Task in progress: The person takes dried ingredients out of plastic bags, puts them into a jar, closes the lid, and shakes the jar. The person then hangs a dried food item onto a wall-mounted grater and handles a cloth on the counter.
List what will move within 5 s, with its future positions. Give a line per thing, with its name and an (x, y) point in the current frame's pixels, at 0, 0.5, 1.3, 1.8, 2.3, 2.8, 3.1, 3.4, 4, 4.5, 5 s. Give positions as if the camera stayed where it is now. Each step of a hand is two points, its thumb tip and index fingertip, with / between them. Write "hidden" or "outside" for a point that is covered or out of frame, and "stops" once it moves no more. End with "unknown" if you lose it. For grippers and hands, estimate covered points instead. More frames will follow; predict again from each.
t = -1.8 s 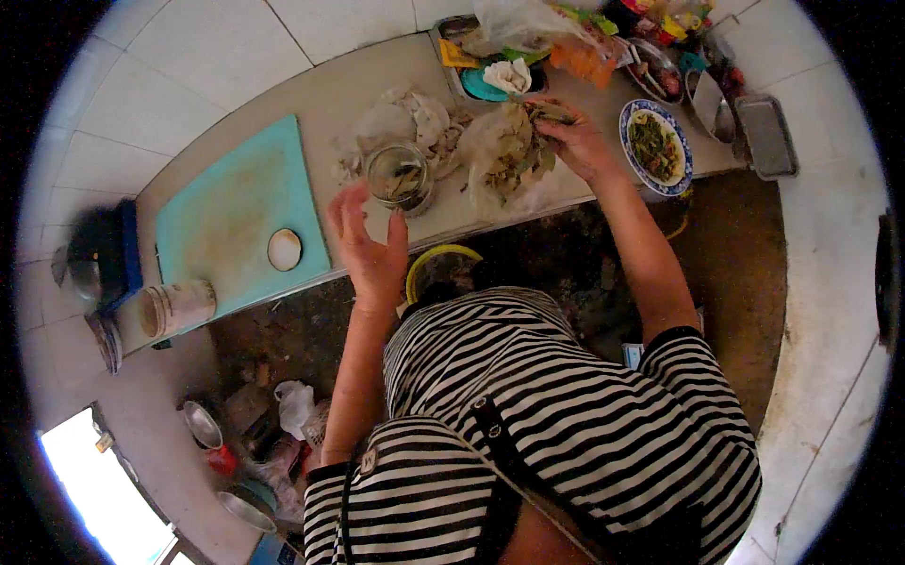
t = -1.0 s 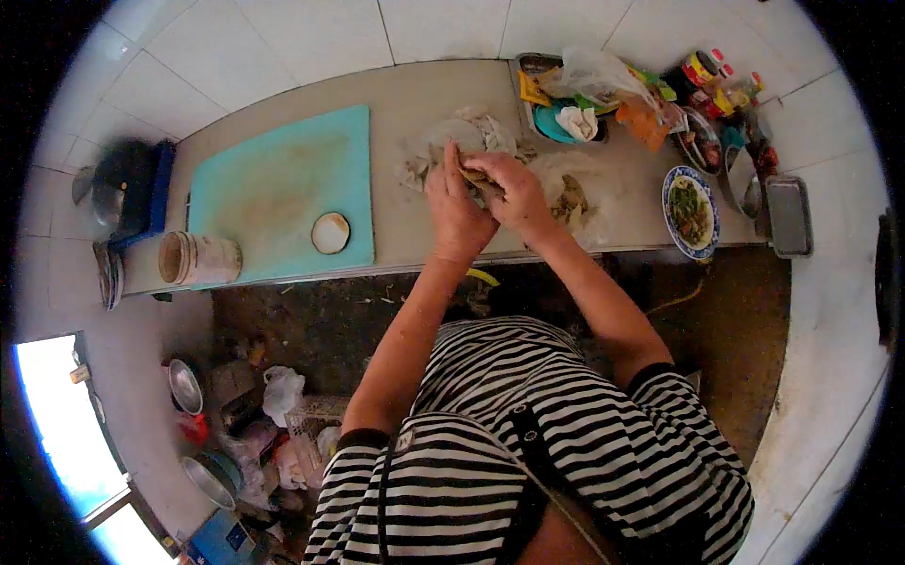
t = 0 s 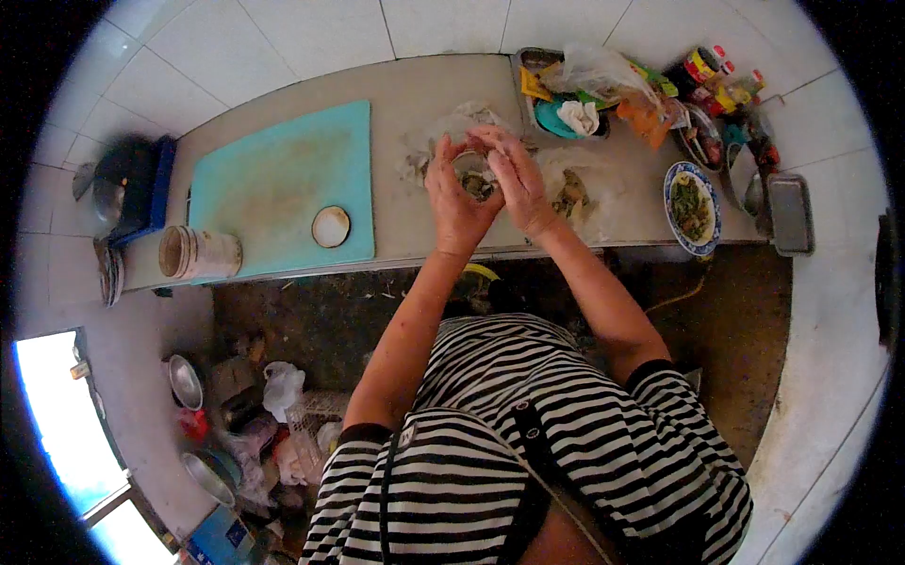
white plastic canister with blue label: (199, 253) (199, 253) (199, 249) (334, 239) (504, 142) (568, 147) (569, 144) (564, 142) (554, 142) (548, 140) (544, 138)
left hand: (501, 185)/(447, 137) (497, 185)/(454, 141) (202, 244)/(173, 255) (313, 328)/(200, 242) (448, 259)/(365, 104) (466, 192)/(432, 139) (500, 206)/(446, 141) (500, 199)/(447, 139) (499, 198)/(452, 143) stops
right hand: (492, 157)/(480, 133) (486, 136)/(467, 116) (401, 249)/(379, 217) (369, 233)/(350, 129) (565, 191)/(569, 85) (602, 187)/(570, 117) (608, 181)/(561, 113) (602, 182)/(552, 112) (601, 175)/(543, 111) (601, 172)/(526, 109) (603, 166)/(521, 109)

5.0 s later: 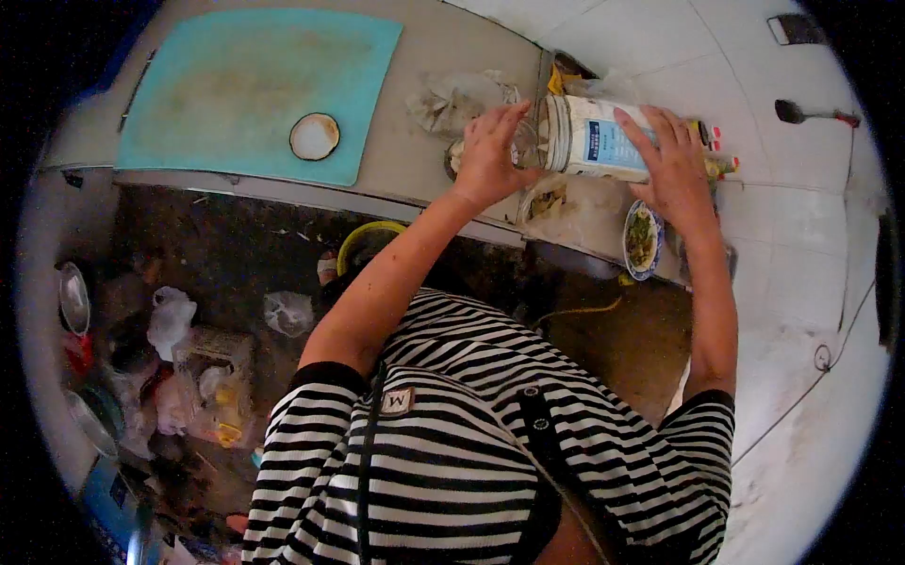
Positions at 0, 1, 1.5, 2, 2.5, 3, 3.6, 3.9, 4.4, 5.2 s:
white plastic canister with blue label: (609, 138) (609, 136) (610, 134) (609, 131) (609, 130) (606, 152) (72, 171) hidden hidden hidden
clear plastic bag of dried leaves: (563, 205) (563, 205) (563, 205) (563, 205) (563, 205) (563, 205) (563, 205) (563, 205) (563, 205) (581, 193)
left hand: (536, 171)/(528, 103) (537, 167)/(527, 113) (536, 167)/(526, 112) (535, 168)/(526, 114) (535, 168)/(525, 112) (534, 171)/(527, 114) (535, 167)/(530, 110) (532, 162)/(527, 106) (532, 164)/(537, 108) (561, 194)/(574, 144)
right hand: (644, 181)/(622, 111) (648, 175)/(618, 107) (649, 173)/(618, 104) (650, 174)/(616, 99) (645, 169)/(616, 99) (629, 191)/(663, 128) (267, 408)/(186, 302) (408, 523)/(342, 516) (591, 222)/(606, 232) (596, 204)/(594, 198)

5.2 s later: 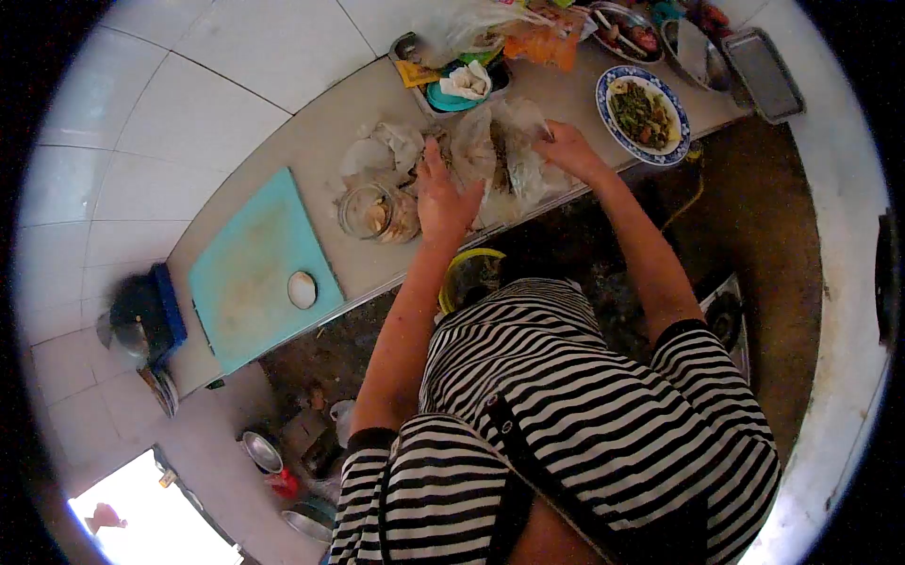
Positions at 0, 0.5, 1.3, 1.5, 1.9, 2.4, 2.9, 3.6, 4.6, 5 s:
handful of dried bay leaves: hidden hidden hidden (496, 145) (508, 138) (353, 206) (355, 217) (336, 215) (342, 205) (349, 204)
left hand: (474, 184)/(430, 139) (462, 171)/(442, 158) (445, 183)/(431, 164) (447, 183)/(434, 165) (459, 185)/(440, 166) (387, 213)/(321, 197) (390, 218)/(325, 197) (372, 204)/(327, 186) (357, 212)/(319, 182) (365, 217)/(324, 184)
right hand: (533, 144)/(533, 137) (522, 157)/(520, 148) (497, 157)/(482, 146) (500, 154)/(487, 144) (509, 152)/(496, 145) (361, 195)/(342, 191) (363, 217)/(347, 210) (345, 218)/(320, 204) (336, 183)/(329, 183) (349, 172)/(339, 173)

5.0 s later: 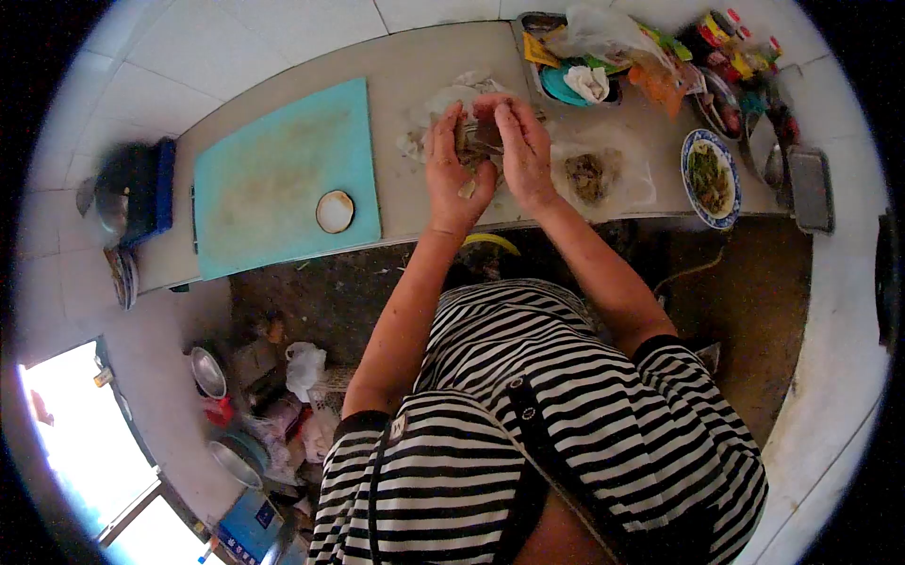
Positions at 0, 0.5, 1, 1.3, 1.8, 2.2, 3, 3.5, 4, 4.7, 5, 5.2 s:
clear plastic bag of dried leaves: (600, 174) (600, 174) (600, 174) (600, 174) (600, 174) (604, 150) (656, 181) (692, 216) (699, 252) (688, 248) (692, 252) (694, 263)
left hand: (481, 159)/(457, 107) (499, 159)/(470, 106) (494, 152)/(453, 103) (471, 141)/(441, 93) (578, 186)/(581, 139) (559, 156)/(557, 134) (601, 166)/(607, 141) (531, 193)/(535, 181) (519, 190)/(522, 182) (493, 161)/(504, 152) (548, 216)/(549, 204) (544, 213)/(541, 201)
right hand: (503, 107)/(484, 103) (494, 129)/(484, 93) (527, 103)/(492, 88) (472, 175)/(467, 148) (625, 190)/(655, 187) (625, 155)/(629, 154) (669, 181)/(643, 156) (688, 206)/(660, 186) (693, 244)/(679, 225) (683, 234)/(663, 215) (692, 242)/(671, 223) (690, 252)/(673, 232)

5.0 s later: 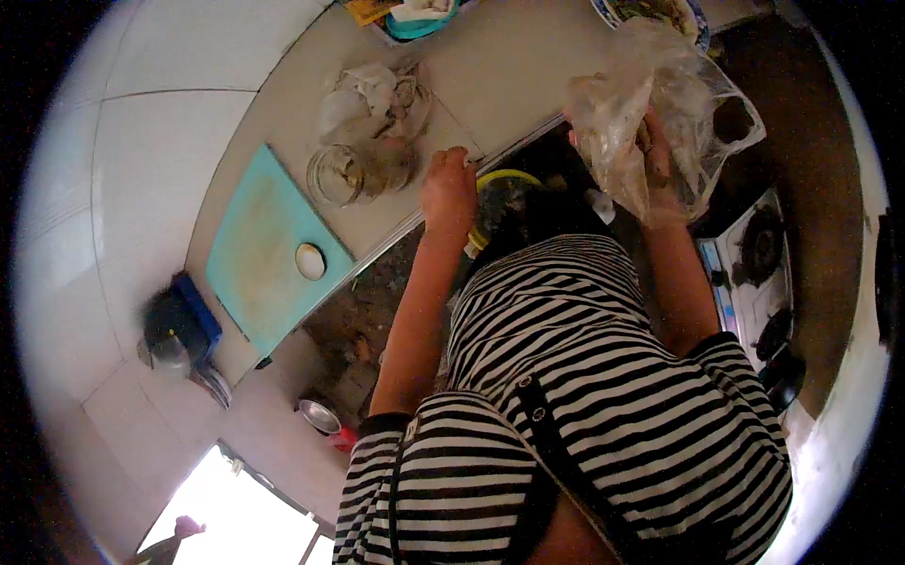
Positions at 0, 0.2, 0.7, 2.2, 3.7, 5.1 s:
clear plastic bag of dried leaves: (659, 124) (670, 136) (670, 134) (552, 90) (283, 141) (275, 162)
left hand: (471, 169)/(463, 157) (475, 160)/(465, 151) (462, 161)/(464, 153) (367, 181)/(363, 180) (300, 178)/(298, 172) (304, 186)/(287, 166)
right hand: (652, 111)/(613, 99) (658, 124)/(625, 108) (661, 120)/(627, 102) (567, 105)/(513, 74) (269, 93)/(256, 93) (239, 137)/(221, 110)

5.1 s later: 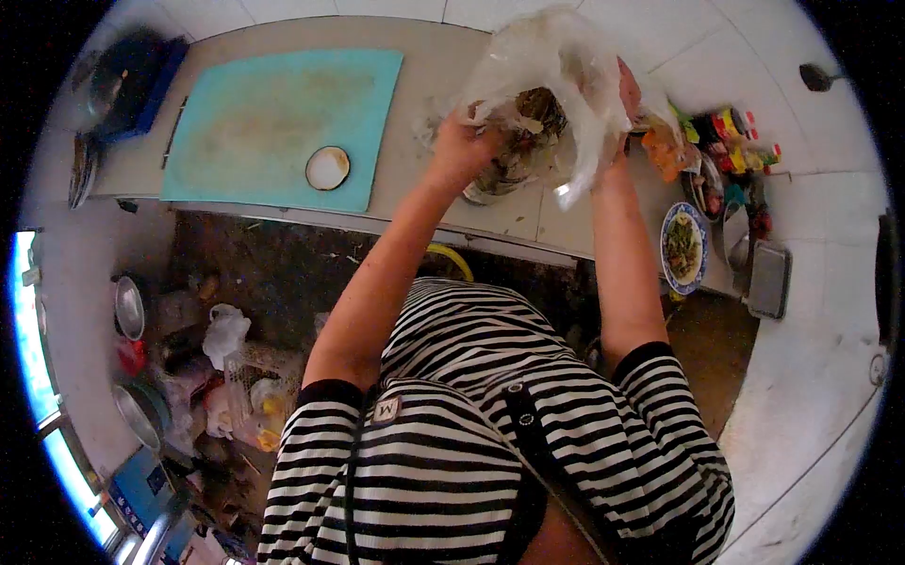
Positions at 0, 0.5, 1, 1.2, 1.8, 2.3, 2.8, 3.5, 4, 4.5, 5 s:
clear plastic bag of dried leaves: (544, 102) (538, 96) (555, 110) (553, 110) (553, 104) (575, 112) (563, 113) (554, 109) (558, 110) (561, 95) (283, 194)
left hand: (494, 126)/(495, 101) (498, 110)/(504, 103) (492, 115)/(491, 95) (488, 117)/(487, 92) (485, 114)/(484, 90) (491, 113)/(498, 93) (494, 113)/(504, 99) (494, 112)/(496, 100) (482, 107)/(483, 93) (475, 95)/(478, 79) (374, 242)/(370, 215)
right hand: (580, 73)/(586, 49) (582, 55)/(586, 38) (586, 65)/(591, 48) (588, 70)/(593, 53) (594, 67)/(601, 50) (601, 79)/(605, 59) (612, 107)/(604, 81) (590, 90)/(585, 78) (597, 112)/(611, 93) (586, 102)/(591, 70) (398, 217)/(380, 154)

